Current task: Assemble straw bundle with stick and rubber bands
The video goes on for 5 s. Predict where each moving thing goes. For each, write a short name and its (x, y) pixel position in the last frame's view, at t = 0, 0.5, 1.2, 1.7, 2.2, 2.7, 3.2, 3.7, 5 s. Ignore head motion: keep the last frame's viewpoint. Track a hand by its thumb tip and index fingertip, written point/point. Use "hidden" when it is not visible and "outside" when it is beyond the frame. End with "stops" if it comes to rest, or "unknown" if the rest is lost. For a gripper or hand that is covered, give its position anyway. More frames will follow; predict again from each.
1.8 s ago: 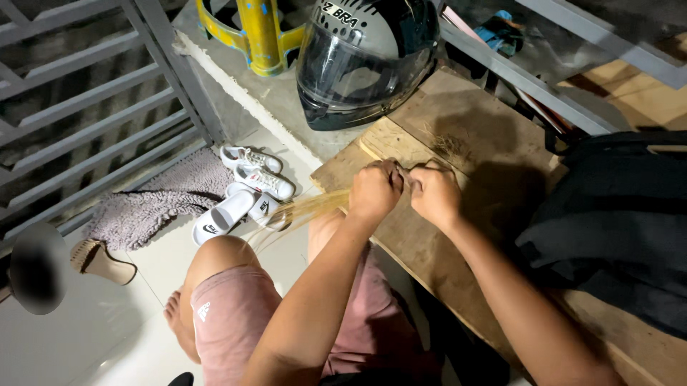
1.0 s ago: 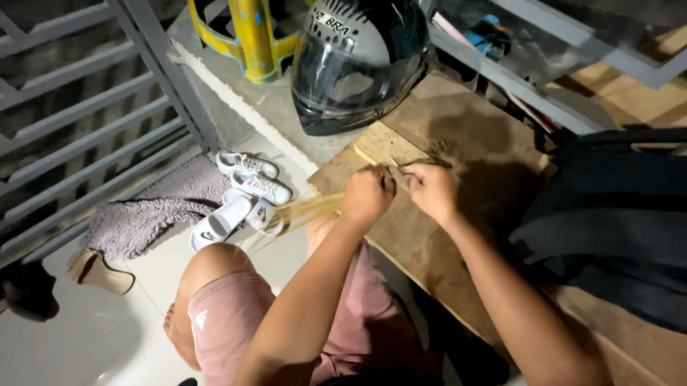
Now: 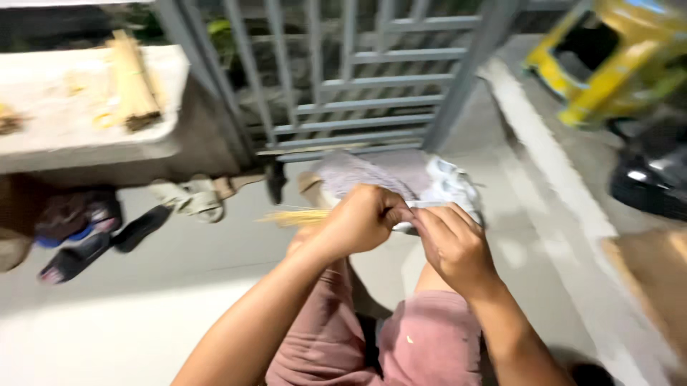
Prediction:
small bundle of straw: (301, 218) (125, 199) (39, 149) outside outside outside outside outside outside
left hand: (408, 215)/(406, 222) (257, 222)/(244, 184) (115, 232)/(118, 224) (45, 218)/(50, 215) (9, 170)/(15, 163) (7, 177)/(14, 173) (3, 175)/(4, 171) (4, 180)/(7, 178) outside
right hand: (412, 217)/(409, 212) (275, 215)/(275, 219) (123, 229)/(118, 236) (73, 220)/(71, 230) (106, 173)/(112, 172) (64, 155)/(75, 156) (13, 159)/(9, 159) outside outside

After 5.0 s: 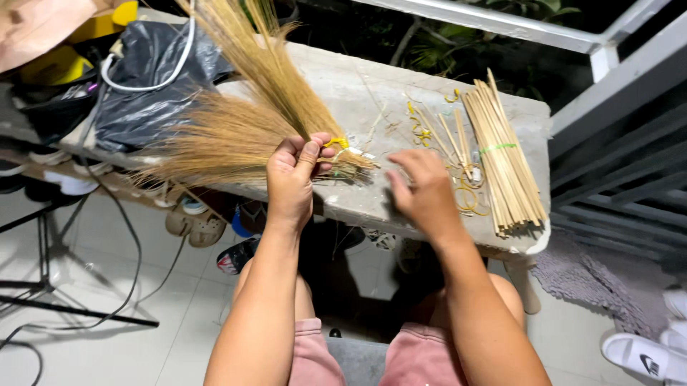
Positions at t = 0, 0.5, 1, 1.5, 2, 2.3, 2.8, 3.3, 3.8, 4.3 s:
small bundle of straw: (266, 70) (267, 85) (263, 77) (267, 71) (373, 81) (382, 81) (363, 83) (362, 84) (366, 89) (379, 85)
thin wooden stick: (363, 160) (340, 153) (354, 157) (394, 131) (558, 160) (494, 165) (413, 172) (411, 170) (409, 173) (400, 197)
left hand: (315, 139)/(318, 142) (302, 161)/(307, 162) (302, 153)/(305, 155) (316, 147)/(319, 150) (399, 167)/(402, 167) (413, 164)/(418, 165) (409, 163)/(411, 160) (410, 169)/(408, 162) (411, 170)/(410, 162) (400, 165)/(409, 161)
right hand: (390, 171)/(387, 160) (313, 169)/(306, 149) (383, 154)/(384, 153) (422, 148)/(423, 148) (601, 148)/(614, 134) (457, 170)/(454, 158) (420, 178)/(418, 161) (416, 182)/(414, 173) (417, 188)/(412, 178) (417, 175)/(421, 170)

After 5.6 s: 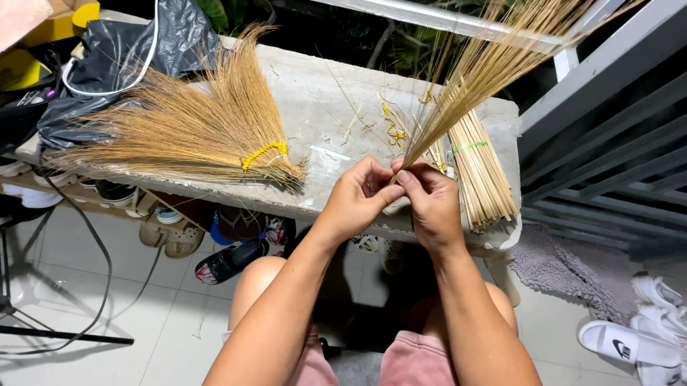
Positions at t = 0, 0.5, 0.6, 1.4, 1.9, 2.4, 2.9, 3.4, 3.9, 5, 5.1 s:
small bundle of straw: (462, 99) (477, 120) (476, 116) (472, 120) (414, 86) (388, 84) (416, 90) (438, 93) (439, 104) (462, 117) (461, 116)
yellow rubber band: (439, 197) (439, 197) (439, 197) (439, 197) (439, 197) (439, 197) (437, 195) (439, 189) (392, 201) (389, 216) (389, 215)
left hand: (402, 188)/(394, 175) (401, 182)/(398, 176) (401, 182)/(398, 176) (389, 180)/(390, 171) (376, 164)/(375, 158) (363, 154)/(360, 145) (378, 161)/(376, 151) (390, 167)/(389, 158) (372, 172)/(370, 163) (396, 180)/(392, 169) (394, 179)/(391, 170)
right hand: (404, 172)/(399, 169) (400, 178)/(404, 173) (401, 179)/(404, 169) (388, 172)/(392, 167) (422, 162)/(420, 148) (481, 171)/(481, 169) (439, 192)/(446, 196) (439, 174)/(452, 153) (388, 182)/(386, 175) (401, 169)/(401, 174) (400, 170)/(402, 177)

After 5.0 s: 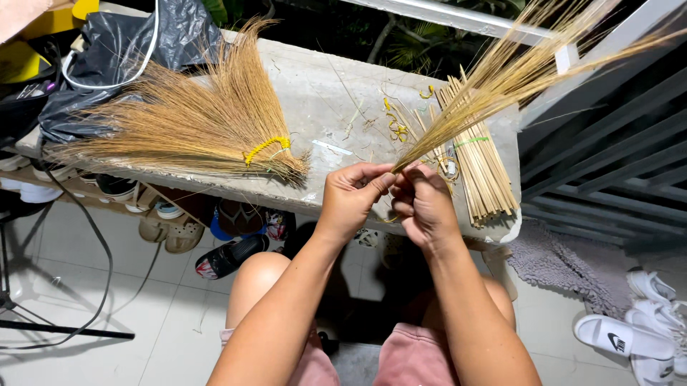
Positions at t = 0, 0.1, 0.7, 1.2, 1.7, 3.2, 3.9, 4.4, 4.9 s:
small bundle of straw: (464, 113) (462, 112) (459, 112) (464, 115) (450, 105) (498, 119) (532, 192) (490, 125) (487, 145)
yellow rubber band: (391, 210) (391, 210) (391, 213) (398, 211) (393, 175) (408, 185) (406, 186) (404, 187) (406, 191)
left hand: (397, 174)/(394, 165) (396, 174)/(393, 165) (393, 173)/(391, 163) (395, 174)/(392, 160) (384, 165)/(383, 156) (404, 187)/(405, 178) (406, 223)/(425, 211) (397, 194)/(401, 185) (399, 193)/(404, 186)
right hand: (402, 165)/(403, 170) (401, 166)/(403, 172) (397, 171)/(405, 175) (398, 176)/(403, 175) (411, 190)/(407, 188) (410, 197)/(406, 198) (405, 189)/(400, 189) (412, 201)/(411, 172) (422, 209)/(415, 215)

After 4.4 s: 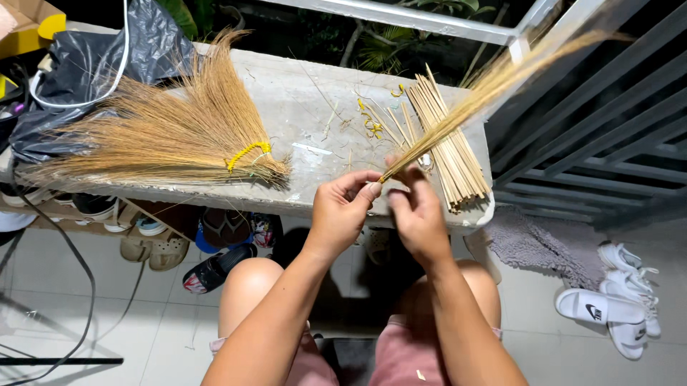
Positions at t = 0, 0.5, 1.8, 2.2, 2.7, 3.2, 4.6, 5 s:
small bundle of straw: (456, 116) (455, 134) (438, 110) (484, 161) (416, 101) (459, 131) (486, 166) (450, 129)
left hand: (378, 187)/(381, 178) (380, 186)/(383, 179) (371, 184)/(374, 176) (378, 213)/(392, 202) (368, 183)/(370, 174) (379, 193)/(386, 190) (378, 218)/(389, 209) (369, 193)/(379, 185)
right hand: (392, 193)/(389, 164) (402, 197)/(396, 203) (386, 204)/(380, 199) (381, 170)/(386, 176) (397, 183)/(397, 162) (392, 197)/(388, 196) (376, 171)/(386, 171) (376, 189)/(368, 185)

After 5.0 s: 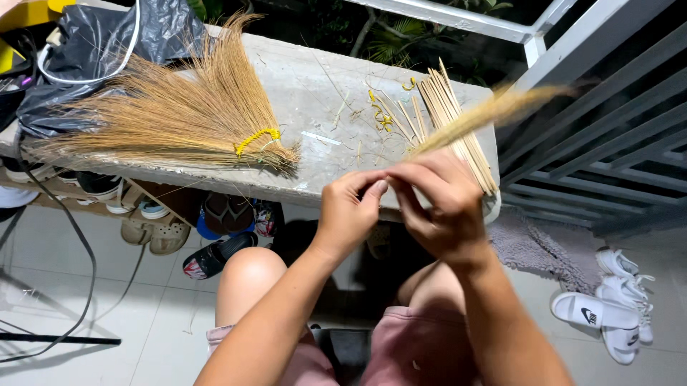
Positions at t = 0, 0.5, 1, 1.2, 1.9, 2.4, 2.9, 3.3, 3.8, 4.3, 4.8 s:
small bundle of straw: (467, 122) (455, 123) (496, 143) (457, 108) (511, 169) (452, 110) (461, 111) (507, 156) (483, 115) (486, 131) (464, 112)
left hand: (380, 183)/(391, 176) (386, 183)/(389, 178) (393, 200)/(405, 194) (386, 181)/(390, 172) (397, 209)/(406, 208) (384, 183)/(389, 175) (391, 187)/(394, 174) (393, 211)/(394, 208) (385, 185)/(390, 179) (395, 185)/(402, 177) (386, 178)/(392, 170)
right hand: (390, 178)/(383, 173) (404, 204)/(402, 203) (388, 156)/(398, 164) (433, 177)/(429, 174) (396, 162)/(409, 166) (420, 190)/(415, 179) (404, 203)/(402, 199) (401, 163)/(412, 172) (392, 172)/(382, 173) (393, 186)/(393, 176) (407, 209)/(403, 207)

